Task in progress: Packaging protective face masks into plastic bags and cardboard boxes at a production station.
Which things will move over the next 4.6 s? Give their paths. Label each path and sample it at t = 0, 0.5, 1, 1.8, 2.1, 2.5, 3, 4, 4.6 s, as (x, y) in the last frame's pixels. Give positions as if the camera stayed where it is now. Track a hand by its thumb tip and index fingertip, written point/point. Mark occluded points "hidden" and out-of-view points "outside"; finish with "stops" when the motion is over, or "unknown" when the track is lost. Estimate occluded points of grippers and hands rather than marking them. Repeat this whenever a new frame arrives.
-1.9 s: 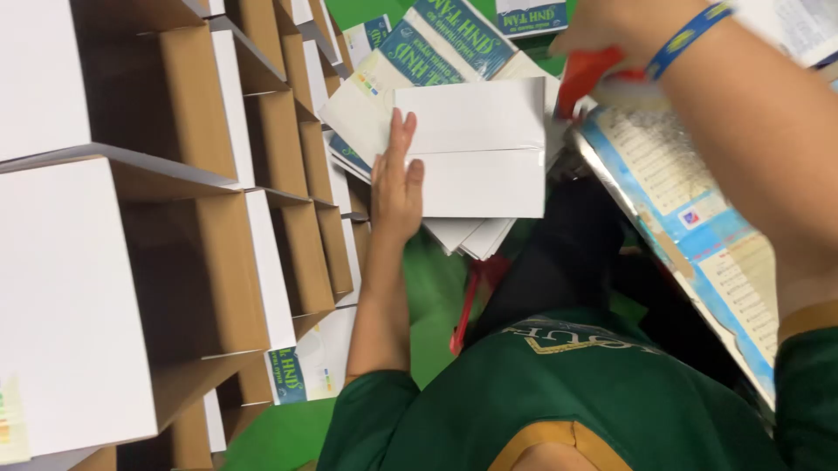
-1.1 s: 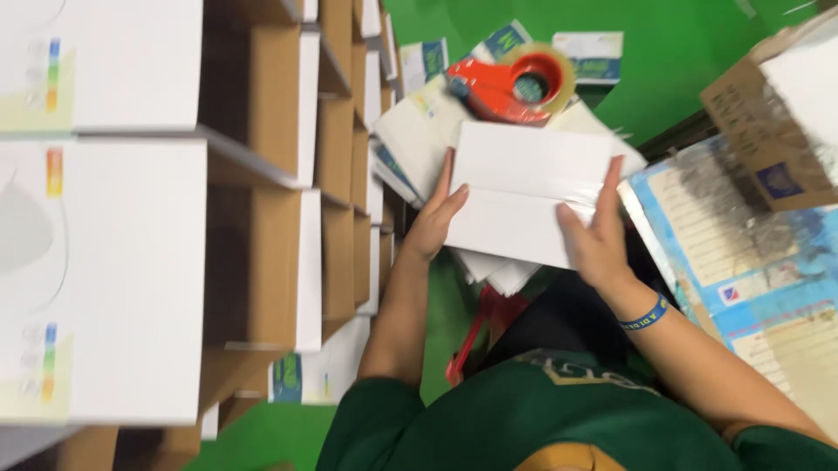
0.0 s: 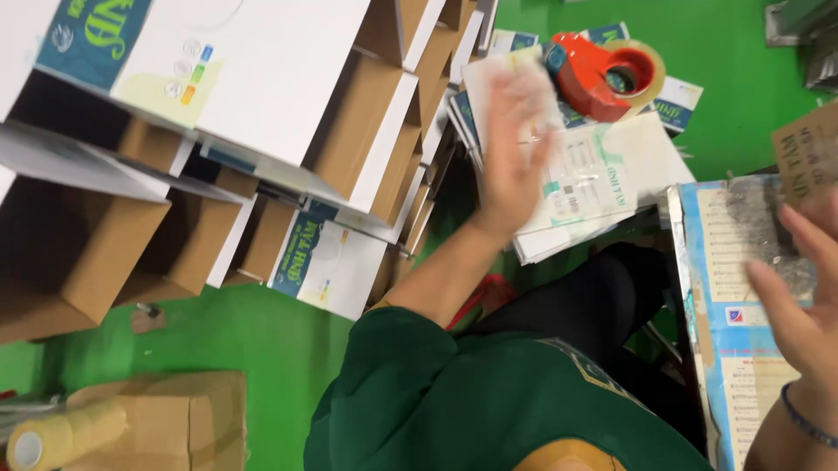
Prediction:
white cardboard mask box: (223, 72) (261, 32) outside outside outside hidden hidden hidden hidden
white cardboard mask box: (570, 154) (570, 154) (595, 116) (536, 79) (570, 77) (602, 153) stops
stack of white face masks: hidden hidden hidden hidden hidden hidden hidden outside (800, 448)
left hand: (545, 134)/(508, 80) (372, 74)/(346, 44) (512, 181)/(544, 171) (567, 170)/(534, 157) (589, 159)/(588, 115) (795, 360)/(836, 358) outside outside (801, 435)/outside
right hand: (758, 268)/(793, 224) (752, 310)/(748, 281) (755, 158)/(784, 98) (675, 171)/(694, 136) outside outside unknown

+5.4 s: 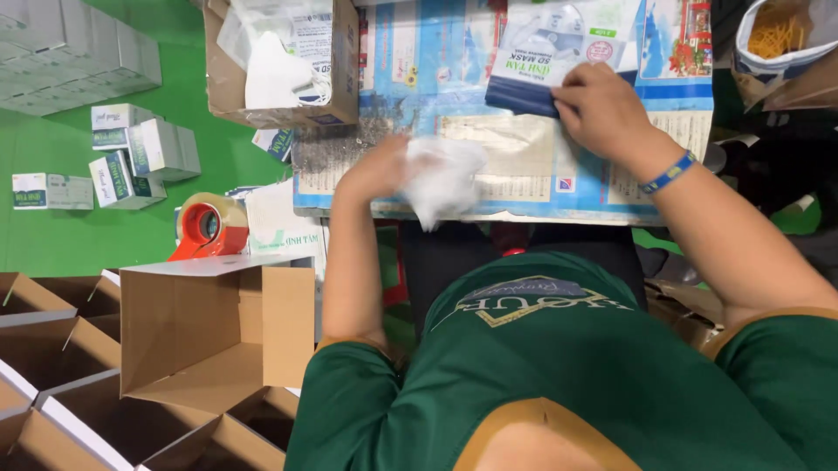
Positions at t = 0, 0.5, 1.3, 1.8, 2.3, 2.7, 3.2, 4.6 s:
stack of white face masks: (443, 178) (536, 189) (505, 165) (482, 150) hidden hidden hidden hidden
white and blue mask pouch: (557, 55) (561, 40) (610, 146) (557, 127) (569, 276) (536, 240) (415, 62) (412, 88)
thin stack of mask pouches: (566, 59) (566, 59) (566, 59) (566, 59) (566, 59) (566, 59) (566, 59) (565, 104)
left hand: (436, 167)/(433, 163) (535, 175)/(540, 111) (493, 152)/(509, 127) (498, 156)/(511, 135) (545, 292)/(560, 287) (511, 223)/(503, 203) (450, 74)/(438, 25) (499, 172)/(493, 135)
right hand: (555, 107)/(556, 102) (557, 85)/(567, 88) (554, 123)/(544, 108) (500, 178)/(492, 134) (546, 273)/(532, 230) (541, 214)/(535, 203) (560, 94)/(582, 44) (576, 165)/(604, 120)

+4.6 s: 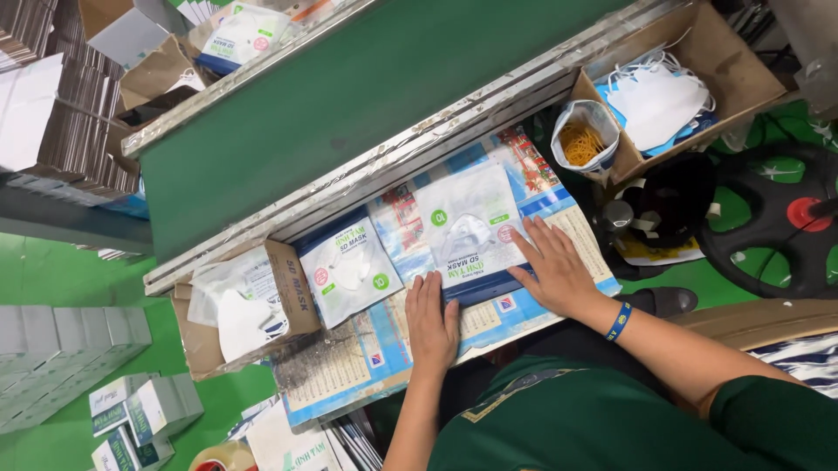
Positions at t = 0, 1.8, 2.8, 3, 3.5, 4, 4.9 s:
stack of white face masks: hidden (473, 20) (432, 179) (439, 285) (451, 335) (478, 344) (546, 367)
white and blue mask pouch: (474, 229) (474, 229) (474, 229) (474, 229) (474, 229) (474, 229) (493, 264)
thin stack of mask pouches: (475, 235) (487, 249) stops
left hand: (454, 302)/(436, 274) (459, 298)/(446, 272) (433, 219)/(410, 194) (431, 314)/(386, 271) (454, 350)/(419, 315) (449, 374)/(449, 338) (540, 365)/(535, 347)
right hand: (512, 272)/(515, 231) (491, 14)/(518, 6) (457, 195)/(446, 175) (477, 304)/(451, 260) (459, 339)/(437, 310) (494, 359)/(478, 340) (500, 286)/(488, 278)

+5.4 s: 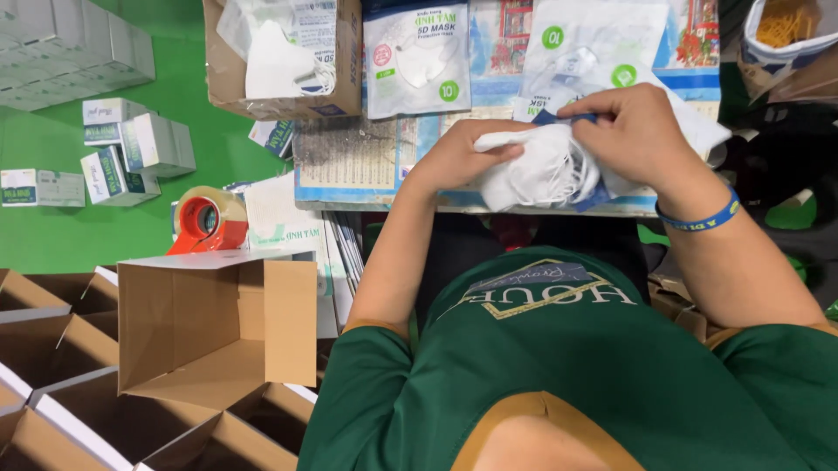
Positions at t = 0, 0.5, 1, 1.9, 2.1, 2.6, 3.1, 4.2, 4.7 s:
stack of white face masks: (537, 166) (507, 164) hidden hidden hidden hidden hidden hidden hidden
white and blue mask pouch: (642, 137) (602, 116) (590, 259) (513, 220) (449, 93) (405, 39) (371, 30) stops
thin stack of mask pouches: (592, 55) (592, 55) (592, 55) (592, 55) (592, 55) (592, 55) (569, 53) (611, 82) (567, 84)
left hand: (521, 154)/(533, 130) (515, 166)/(534, 144) (554, 272)/(563, 272) (487, 183)/(486, 178) (413, 33)/(390, 13) (426, 89)/(409, 50) (507, 147)/(489, 93) (559, 149)/(541, 118) (530, 152)/(514, 125)
right hand: (583, 127)/(565, 113) (521, 176)/(518, 129) (563, 256)/(552, 223) (552, 197)/(550, 167) (464, 106)/(470, 83) (430, 83)/(451, 39) (603, 118)/(664, 75) outside outside

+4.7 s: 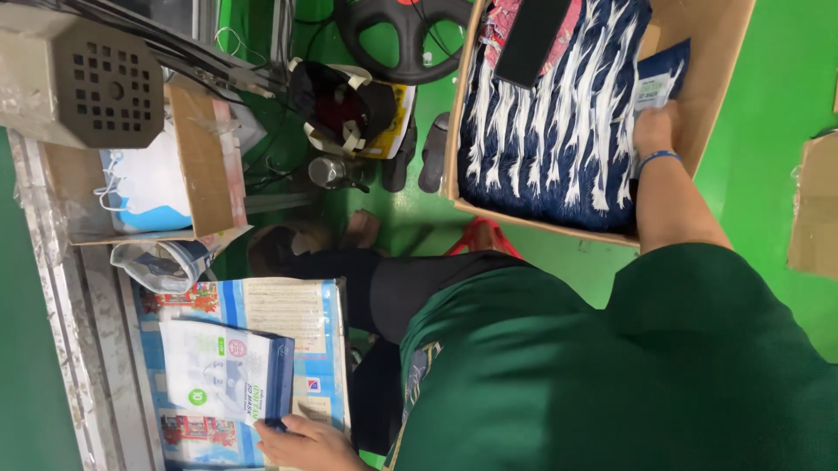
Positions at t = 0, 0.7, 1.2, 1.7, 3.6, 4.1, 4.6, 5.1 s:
thin stack of mask pouches: (228, 373) (222, 406) stops
thick stack of mask pouches: (659, 85) (396, 198) outside outside outside stops
left hand: (288, 419)/(259, 427) (279, 462)/(250, 414) outside outside outside outside outside outside
right hand: (652, 102)/(662, 102) (462, 178)/(443, 166) outside/(170, 449) outside outside outside outside outside

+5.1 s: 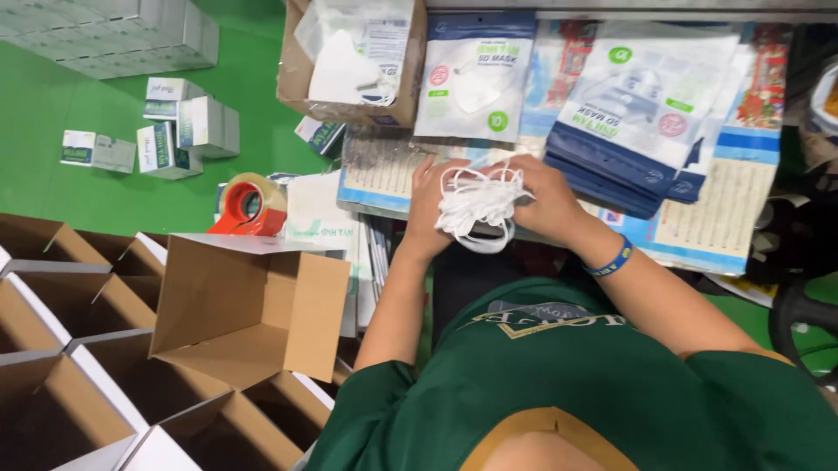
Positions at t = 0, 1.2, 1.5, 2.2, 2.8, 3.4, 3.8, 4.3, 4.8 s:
stack of white face masks: (478, 203) (479, 219) (491, 197) (575, 243) (616, 210) (556, 162) hidden hidden hidden
white and blue mask pouch: (635, 105) (635, 105) (635, 105) (649, 91) (674, 93) (647, 124) (580, 275) (601, 266) (469, 87)
left hand: (478, 203)/(472, 166) (478, 206)/(470, 183) (478, 208)/(463, 170) (555, 227)/(568, 209) (586, 209)/(600, 192) (572, 147)/(573, 136) (590, 283)/(601, 271) (579, 244)/(577, 205) (493, 73)/(471, 28)
right hand: (499, 206)/(487, 177) (489, 210)/(477, 198) (494, 209)/(493, 187) (614, 152)/(623, 154) (659, 100)/(639, 97) (574, 177)/(585, 126) (579, 299)/(559, 246) (610, 240)/(605, 229) (518, 36)/(516, 39)

